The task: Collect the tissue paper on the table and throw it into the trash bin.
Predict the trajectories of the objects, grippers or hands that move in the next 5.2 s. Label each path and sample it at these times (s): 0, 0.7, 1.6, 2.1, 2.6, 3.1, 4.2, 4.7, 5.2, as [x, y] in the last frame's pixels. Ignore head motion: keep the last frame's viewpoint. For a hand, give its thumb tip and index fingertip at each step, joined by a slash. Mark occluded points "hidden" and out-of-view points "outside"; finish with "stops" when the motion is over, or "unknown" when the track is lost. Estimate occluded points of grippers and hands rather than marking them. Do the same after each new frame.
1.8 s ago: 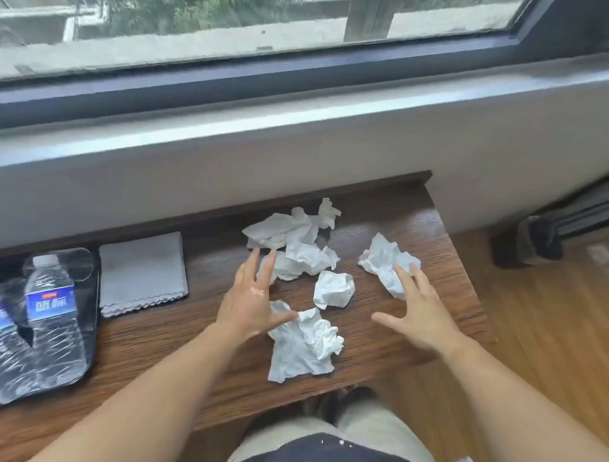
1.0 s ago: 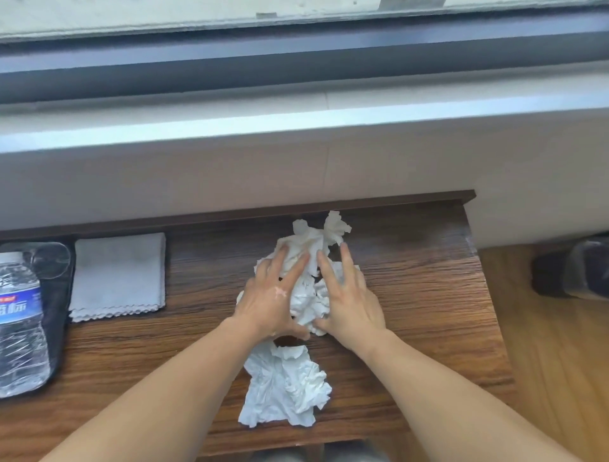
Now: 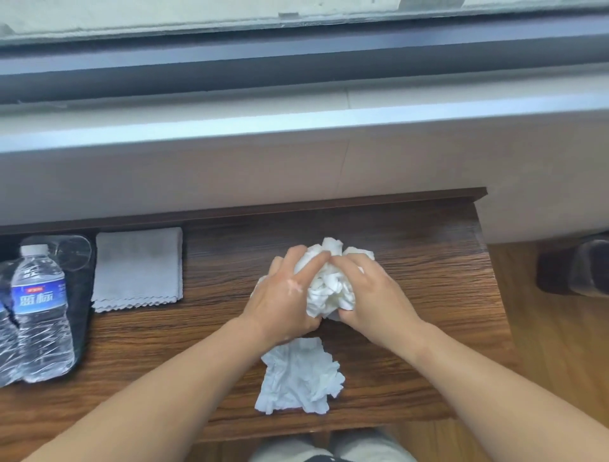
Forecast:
crumpled white tissues: [325, 283] [292, 368] [283, 292] [283, 296] [312, 314] [491, 383] outside outside outside
left hand: [326, 312]/[327, 249] [291, 410]/[287, 337] [285, 327]/[280, 263] [284, 327]/[278, 268] [311, 354]/[315, 287] [497, 459]/[534, 363] outside outside outside
right hand: [327, 311]/[331, 258] [299, 405]/[302, 334] [286, 320]/[287, 267] [287, 321]/[288, 270] [310, 351]/[318, 291] [500, 450]/[525, 362] outside outside outside

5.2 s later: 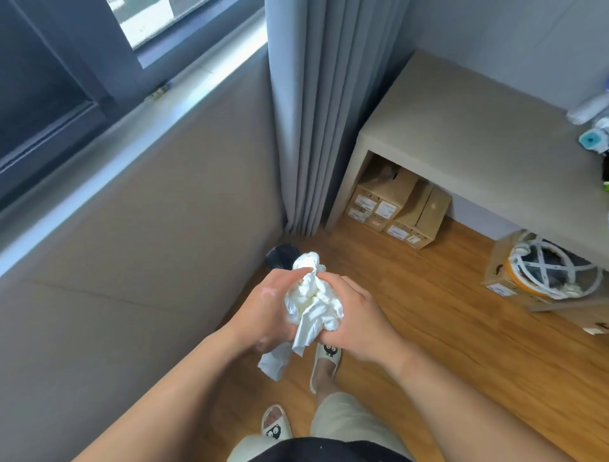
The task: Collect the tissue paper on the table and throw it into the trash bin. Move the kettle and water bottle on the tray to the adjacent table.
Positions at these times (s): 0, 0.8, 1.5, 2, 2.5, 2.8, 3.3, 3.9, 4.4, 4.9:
crumpled white tissues: [312, 302] [295, 277] [289, 270] [288, 270] [288, 270] [288, 270] [288, 270] hidden hidden hidden
left hand: [313, 329]/[315, 276] [298, 277]/[297, 262] [283, 261]/[276, 248] [298, 255]/[282, 244] [256, 372]/[224, 346] outside unknown
right hand: [314, 332]/[315, 276] [297, 279]/[298, 254] [292, 279]/[298, 262] [300, 273]/[306, 249] [268, 364]/[251, 316] outside outside unknown

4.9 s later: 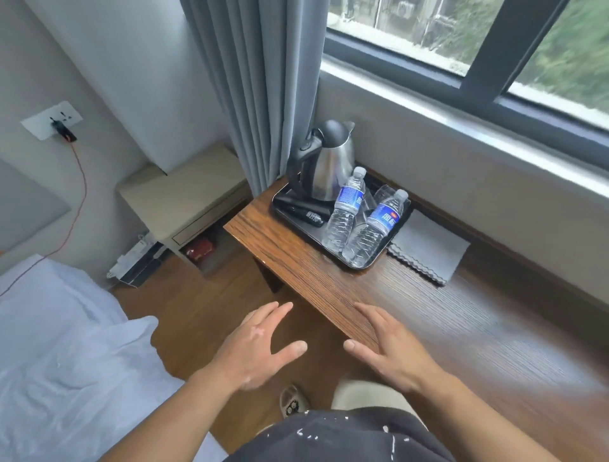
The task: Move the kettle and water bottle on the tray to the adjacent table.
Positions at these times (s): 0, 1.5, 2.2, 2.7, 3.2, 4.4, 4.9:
black tray with kettle and water bottles: [338, 214] [338, 214] [335, 211] [330, 205] [340, 211] outside outside
left hand: [303, 341]/[289, 299] [286, 183]/[282, 171] [300, 204]/[298, 187] [303, 191]/[299, 172] [306, 192]/[308, 174] [470, 430]/[500, 360] outside
right hand: [346, 340]/[354, 301] [342, 239]/[379, 244] [345, 227]/[394, 228] [336, 228]/[391, 231] [331, 235]/[403, 241] outside outside

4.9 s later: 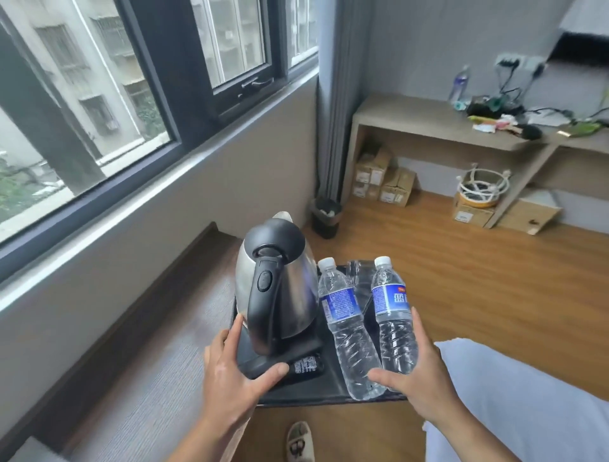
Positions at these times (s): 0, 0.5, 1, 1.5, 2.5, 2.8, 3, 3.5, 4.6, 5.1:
black tray with kettle and water bottles: [319, 331] [367, 232] [412, 179] [419, 147] [419, 100] [421, 93] [420, 91] [414, 91] [406, 107] [406, 109]
left hand: [283, 365]/[250, 324] [339, 243]/[315, 225] [394, 186]/[367, 180] [404, 145]/[379, 144] [408, 98]/[391, 100] [410, 91]/[393, 93] [409, 89]/[393, 90] [403, 86]/[389, 88] [397, 103]/[383, 106] [396, 105]/[382, 109]
right hand: [366, 386]/[412, 304] [395, 265]/[437, 222] [441, 196]/[470, 167] [441, 160]/[468, 140] [437, 102]/[456, 94] [439, 94]/[458, 85] [434, 94]/[455, 85] [425, 95]/[444, 89] [415, 110]/[432, 105] [414, 112]/[432, 105]

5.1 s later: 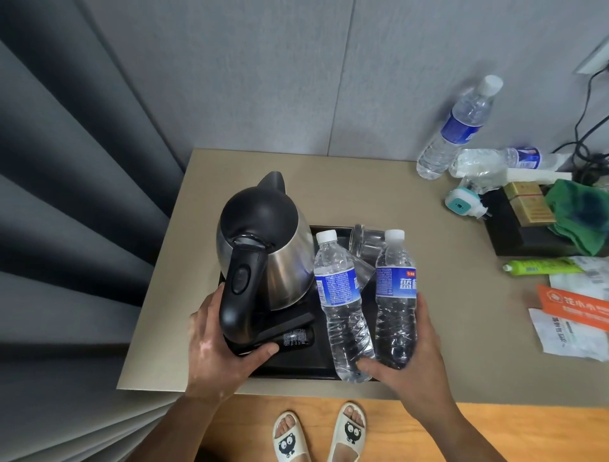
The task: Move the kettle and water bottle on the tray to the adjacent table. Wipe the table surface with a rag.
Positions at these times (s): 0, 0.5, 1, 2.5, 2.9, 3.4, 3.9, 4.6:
left hand: [274, 340]/[231, 299] [271, 369]/[223, 298] outside/[166, 418] unknown
right hand: [355, 371]/[406, 291] [365, 380]/[429, 297] outside/[413, 380] unknown

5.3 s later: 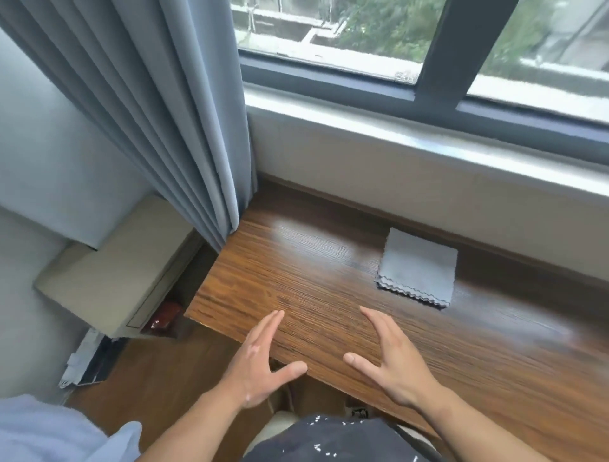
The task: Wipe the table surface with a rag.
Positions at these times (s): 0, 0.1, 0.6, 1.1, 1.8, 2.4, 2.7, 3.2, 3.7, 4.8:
folded gray rag: [418, 267] [418, 267] [418, 267] [417, 266] [420, 268] [347, 311] [394, 269] [282, 215] [260, 253] [286, 289]
left hand: [303, 362]/[281, 309] [289, 354]/[276, 300] [253, 312]/[259, 270] [268, 266]/[263, 237] [269, 277]/[261, 244] [250, 278]/[254, 250] [250, 282]/[254, 251] [243, 271]/[242, 240] [226, 263]/[223, 239] [261, 256]/[264, 230]
right hand: [345, 353]/[360, 304] [336, 344]/[359, 301] [325, 334]/[358, 312] [388, 261]/[404, 243] [386, 262]/[404, 245] [313, 310]/[331, 286] [358, 253]/[385, 245] [252, 211]/[270, 194] [228, 258]/[242, 237] [257, 297]/[266, 269]

